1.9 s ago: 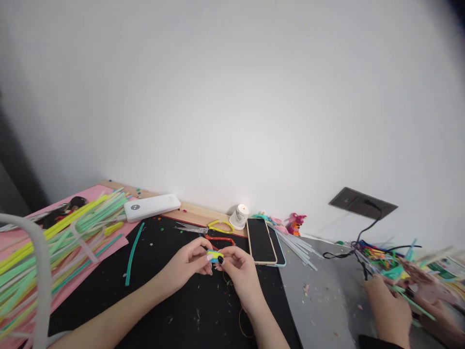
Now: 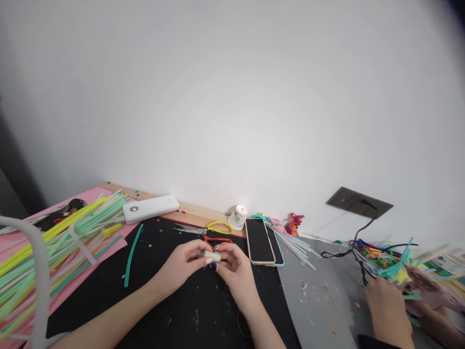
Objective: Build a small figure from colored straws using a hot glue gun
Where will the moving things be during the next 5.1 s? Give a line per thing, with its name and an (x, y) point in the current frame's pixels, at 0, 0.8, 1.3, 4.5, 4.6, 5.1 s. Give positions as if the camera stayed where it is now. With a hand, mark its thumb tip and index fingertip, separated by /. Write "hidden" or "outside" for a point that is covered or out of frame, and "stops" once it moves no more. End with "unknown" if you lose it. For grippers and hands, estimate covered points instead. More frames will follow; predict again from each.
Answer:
small blue, yellow and cream pipe cleaner figure: (213, 257) (214, 257) (216, 263) (218, 259) (213, 262) (214, 267)
long cream pipe cleaner: hidden hidden hidden (116, 160) (118, 150) (119, 132)
left hand: (213, 259)/(213, 255) (213, 262)/(215, 248) (215, 262)/(214, 261) (118, 165)/(119, 164) (118, 156)/(120, 156) (116, 115)/(119, 120)
right hand: (214, 265)/(220, 251) (215, 263)/(217, 253) (215, 262)/(216, 259) (223, 256)/(221, 255) (219, 260)/(216, 259) (218, 270)/(215, 259)

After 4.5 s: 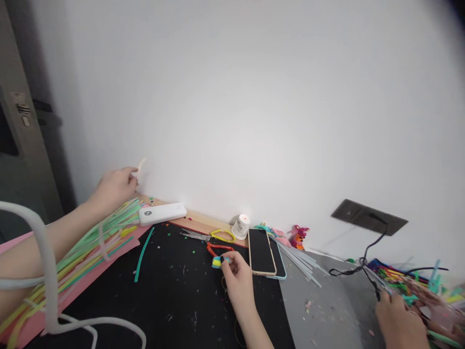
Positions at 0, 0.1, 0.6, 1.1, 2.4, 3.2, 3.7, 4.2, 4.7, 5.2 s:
small blue, yellow and cream pipe cleaner figure: (217, 262) (213, 265) (214, 271) (215, 274) (219, 269) (219, 269) (219, 269) hidden hidden hidden
long cream pipe cleaner: (139, 171) (141, 162) (147, 150) (221, 250) (236, 262) (240, 262) (240, 261) (248, 260) stops
left hand: (139, 175)/(140, 174) (141, 167)/(142, 167) (147, 138)/(148, 141) (188, 221)/(189, 220) (201, 238)/(201, 238) (207, 250)/(208, 255) (205, 245)/(205, 253) (211, 261)/(210, 271) (210, 260)/(210, 270) (212, 264)/(215, 266)
right hand: (224, 261)/(221, 260) (219, 265)/(217, 264) (218, 276)/(216, 264) (217, 278)/(209, 273) (235, 251)/(230, 264) (225, 257)/(225, 264) (225, 256)/(226, 266) (219, 259)/(220, 268) (218, 259)/(216, 273) (217, 259)/(213, 274)

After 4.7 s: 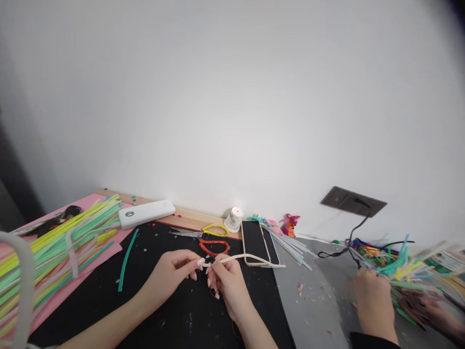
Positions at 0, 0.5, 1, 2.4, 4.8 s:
long cream pipe cleaner: (241, 256) (242, 258) (242, 260) (242, 263) (235, 267)
left hand: (203, 259)/(203, 269) (205, 263)/(209, 264) (206, 258)/(204, 265) (200, 255)/(195, 264) (186, 209)/(193, 195)
right hand: (211, 257)/(210, 271) (211, 257)/(207, 272) (209, 255)/(205, 270) (216, 251)/(205, 273) (270, 237)/(262, 239)

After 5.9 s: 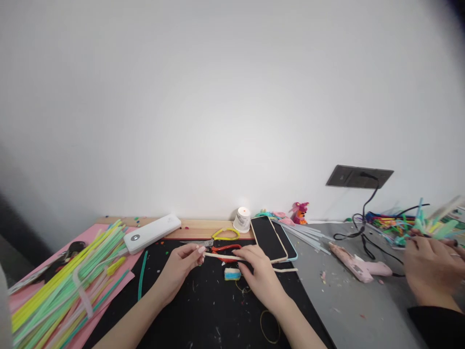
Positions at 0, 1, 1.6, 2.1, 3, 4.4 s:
long cream pipe cleaner: (248, 262) (257, 263) (256, 266) (278, 262) (288, 260) (282, 283)
left hand: (206, 247)/(204, 257) (219, 261)/(219, 274) (217, 269)/(211, 285) (227, 300)/(214, 311) (220, 279)/(225, 283) (217, 257)/(219, 267)
right hand: (242, 262)/(231, 253) (223, 265)/(228, 273) (229, 264)/(230, 281) (228, 269)/(238, 289) (232, 261)/(230, 281) (228, 260)/(223, 278)

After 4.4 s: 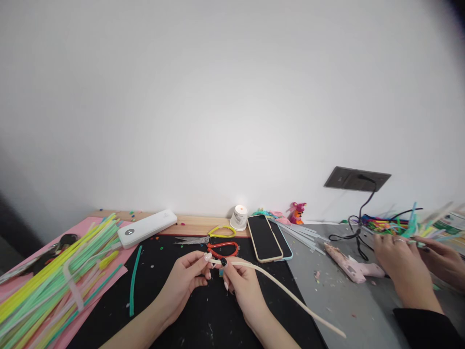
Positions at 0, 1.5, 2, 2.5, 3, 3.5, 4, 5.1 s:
long cream pipe cleaner: (276, 281) (278, 275) (268, 250) (277, 260) (267, 247) (275, 250) (282, 264) (260, 248)
left hand: (213, 254)/(213, 263) (214, 260)/(216, 269) (219, 281)/(211, 295) (219, 276)/(210, 289) (223, 281)/(212, 293) (224, 280)/(211, 293) (215, 257)/(216, 274) (223, 298)/(210, 310)
right hand: (223, 258)/(217, 275) (225, 260)/(217, 281) (224, 268)/(235, 289) (235, 261)/(245, 279) (232, 261)/(242, 282) (232, 260)/(240, 282) unknown

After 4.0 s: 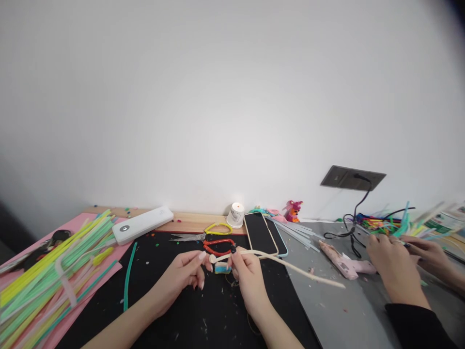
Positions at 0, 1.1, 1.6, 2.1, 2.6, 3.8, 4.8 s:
long cream pipe cleaner: (276, 260) (255, 245) (269, 261) (267, 258) (255, 248) (242, 244) (251, 250)
left hand: (210, 253)/(211, 270) (217, 294)/(204, 305) (214, 265)/(213, 269) (214, 268)/(205, 284) (214, 266)/(212, 281) (214, 296)/(207, 311) (214, 272)/(211, 265)

